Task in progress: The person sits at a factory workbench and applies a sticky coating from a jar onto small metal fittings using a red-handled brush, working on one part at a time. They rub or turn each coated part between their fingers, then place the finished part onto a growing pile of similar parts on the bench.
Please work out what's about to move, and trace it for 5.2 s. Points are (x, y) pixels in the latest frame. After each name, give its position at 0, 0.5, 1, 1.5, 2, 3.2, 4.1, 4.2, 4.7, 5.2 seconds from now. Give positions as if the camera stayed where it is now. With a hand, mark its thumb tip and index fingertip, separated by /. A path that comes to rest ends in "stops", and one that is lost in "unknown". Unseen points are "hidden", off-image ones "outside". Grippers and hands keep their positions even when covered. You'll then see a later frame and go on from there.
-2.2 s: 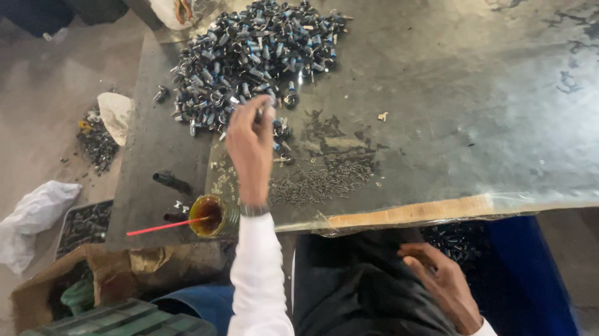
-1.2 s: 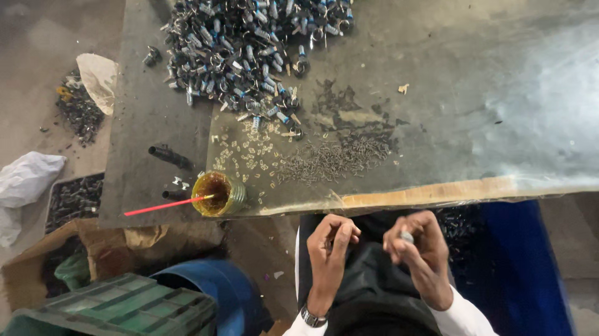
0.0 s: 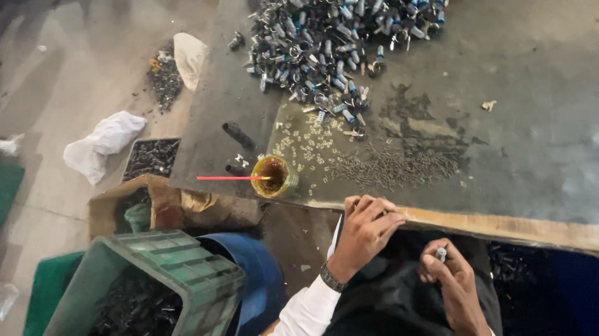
metal lock cylinder with key: (441, 254) (447, 236) (442, 244) (453, 229) (486, 208) (464, 275) outside outside (422, 321) (398, 242)
left hand: (403, 224)/(405, 217) (416, 234)/(419, 226) (412, 234)/(412, 228) (396, 223)/(396, 224) (378, 234)/(382, 235) (447, 281)/(447, 272) outside outside (408, 312)/(404, 305) (257, 177)/(232, 164)
right hand: (425, 256)/(424, 252) (432, 236)/(423, 233) (426, 236)/(432, 231) (438, 220)/(444, 213) (467, 211)/(466, 198) (472, 287)/(465, 275) outside outside (428, 329)/(424, 321) (404, 245)/(400, 243)

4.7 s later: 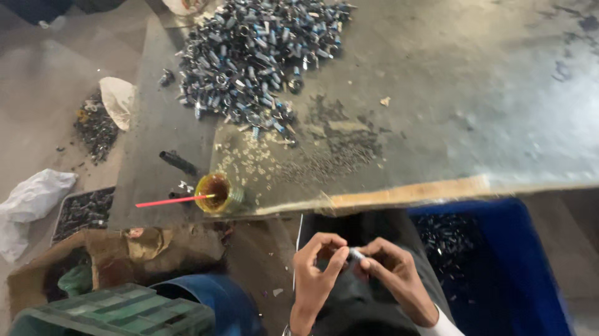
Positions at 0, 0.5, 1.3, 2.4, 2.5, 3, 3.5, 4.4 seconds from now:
red-handled brush: (175, 201) (175, 201) (274, 214) (178, 199) (183, 182) (209, 133) stops
metal lock cylinder with key: (356, 255) (333, 207) (333, 190) (382, 192) (410, 194) hidden hidden hidden
metal lock cylinder with key: (279, 129) (279, 129) (279, 129) (279, 129) (279, 129) (279, 129) (283, 124) (389, 239)
left hand: (342, 248)/(339, 244) (200, 171)/(174, 164) (261, 184)/(260, 183) (172, 188)/(170, 188) (187, 187)/(173, 187) (277, 148)/(279, 137) (294, 107)/(281, 100) (360, 162)/(359, 145)
right hand: (363, 262)/(360, 258) (338, 207)/(335, 208) (343, 191)/(339, 194) (385, 193)/(382, 194) (410, 195)/(411, 196) (423, 182)/(433, 176) (386, 208)/(387, 199) (378, 203)/(369, 209)

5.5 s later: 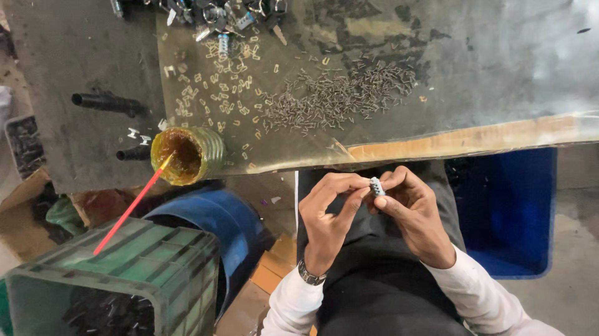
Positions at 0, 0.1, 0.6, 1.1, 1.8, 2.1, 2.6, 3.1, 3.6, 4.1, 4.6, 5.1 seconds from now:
metal lock cylinder with key: (376, 188) (374, 187) (371, 188) (360, 200) (360, 197) (360, 199) (352, 203) (339, 195) (238, 203) (158, 177) (239, 194) (331, 204)
left hand: (364, 189)/(361, 182) (362, 190)/(359, 182) (359, 195)/(355, 191) (357, 199)/(355, 192) (353, 189)/(351, 187) (354, 189)/(351, 187) (345, 191)/(342, 194) (293, 183)/(312, 180) (274, 147)/(270, 142) (179, 105)/(172, 101) (198, 119)/(184, 114) (308, 157)/(296, 143)
right hand: (378, 198)/(388, 190) (375, 199)/(385, 190) (369, 202)/(380, 192) (367, 215)/(374, 206) (368, 210)/(375, 201) (368, 212)/(373, 204) (360, 217)/(362, 206) (341, 209)/(342, 196) (230, 217)/(235, 200) (144, 191)/(149, 171) (232, 212)/(241, 195) (338, 222)/(333, 206)

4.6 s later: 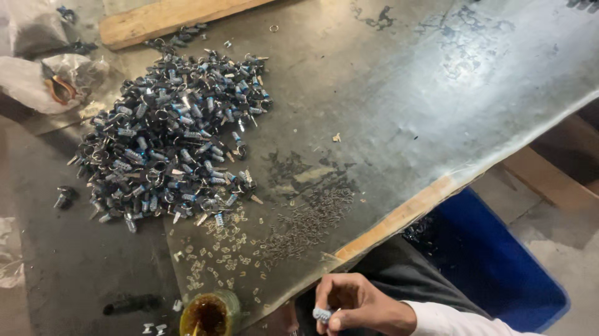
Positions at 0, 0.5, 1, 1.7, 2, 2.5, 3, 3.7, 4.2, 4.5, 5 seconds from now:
red-handled brush: outside outside outside outside outside outside outside (369, 309) (346, 333) outside outside
metal lock cylinder with key: (322, 315) (397, 288) (363, 281) (384, 288) (410, 277) (423, 266) (418, 274) (438, 273) (438, 271) (458, 244) hidden
left hand: (236, 283)/(222, 283) (340, 273)/(327, 265) (376, 288)/(371, 279) (368, 291)/(360, 277) (344, 311)/(339, 309) outside outside/(341, 333) (401, 304)/(395, 299) (369, 327)/(365, 323) outside (396, 241)/(368, 234)
right hand: (331, 326)/(327, 312) (409, 296)/(396, 289) (371, 291)/(358, 281) (402, 307)/(372, 288) (425, 289)/(393, 279) (429, 264)/(410, 271) (431, 275)/(420, 272) (452, 276)/(443, 270) (452, 274)/(445, 270) (469, 248)/(460, 242) (487, 204)/(485, 188)

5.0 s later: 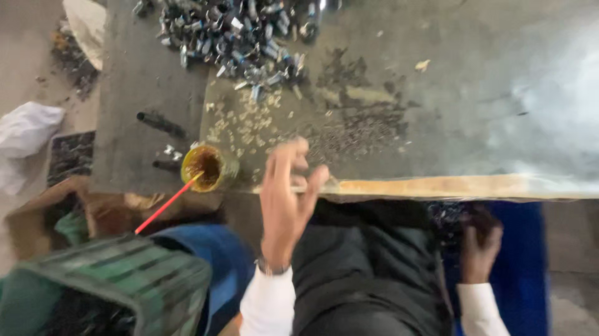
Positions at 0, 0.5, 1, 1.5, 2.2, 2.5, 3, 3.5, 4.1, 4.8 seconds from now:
metal lock cylinder with key: hidden hidden hidden (361, 68) (373, 110) (409, 231) (420, 220) (374, 226) (366, 226) (361, 229)
metal lock cylinder with key: hidden hidden (330, 50) (386, 64) (386, 64) (386, 64) (386, 64) (386, 64) (386, 64) hidden
bunch of lock cylinders with keys: hidden (302, 63) (314, 97) stops
left hand: (318, 178)/(301, 158) (328, 51)/(293, 25) (327, 51)/(325, 36) (358, 73)/(350, 63) (364, 131)/(363, 124) (390, 242)/(396, 231) (366, 231)/(368, 217) (314, 197)/(308, 183) (331, 206)/(330, 202) (352, 229)/(351, 220)
right hand: (467, 209)/(481, 195) (460, 222)/(462, 208) (428, 219)/(430, 205) (398, 234)/(404, 216) (386, 259)/(374, 237) (412, 244)/(391, 210) (420, 217)/(401, 221) (380, 227)/(367, 235) (366, 236)/(361, 228) (363, 241)/(361, 235)

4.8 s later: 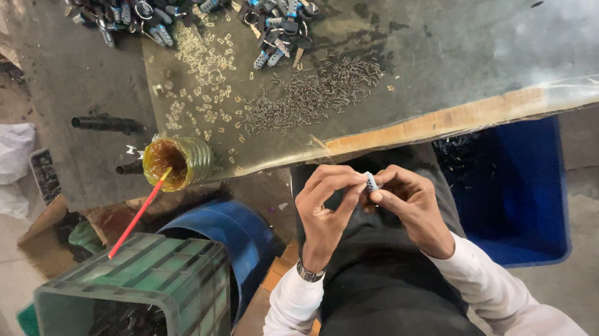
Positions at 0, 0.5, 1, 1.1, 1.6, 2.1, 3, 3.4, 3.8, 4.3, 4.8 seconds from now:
red-handled brush: (140, 213) (140, 213) (140, 213) (135, 210) (226, 217) (288, 200) (294, 193) (300, 191) (284, 195) (292, 185) (303, 173)
metal lock cylinder with key: (371, 183) (368, 189) (339, 209) (337, 209) (345, 184) (352, 181) (355, 177) (353, 182) (351, 181) (351, 186) (347, 202)
left hand: (361, 185)/(358, 176) (364, 193)/(361, 182) (169, 211)/(144, 207) (151, 208)/(127, 205) (207, 225)/(215, 217) (266, 207)/(270, 199) (264, 200)/(271, 192) (273, 196)/(277, 190) (253, 213)/(262, 197) (298, 202)/(297, 196) (345, 204)/(323, 192)
right hand: (375, 194)/(371, 188) (375, 200)/(379, 191) (346, 217)/(342, 211) (341, 220)/(337, 211) (350, 195)/(348, 189) (358, 192)/(357, 185) (368, 173)/(348, 186) (364, 178)/(349, 189) (363, 182)/(350, 189) (360, 192)/(353, 194) (353, 214)/(351, 204)

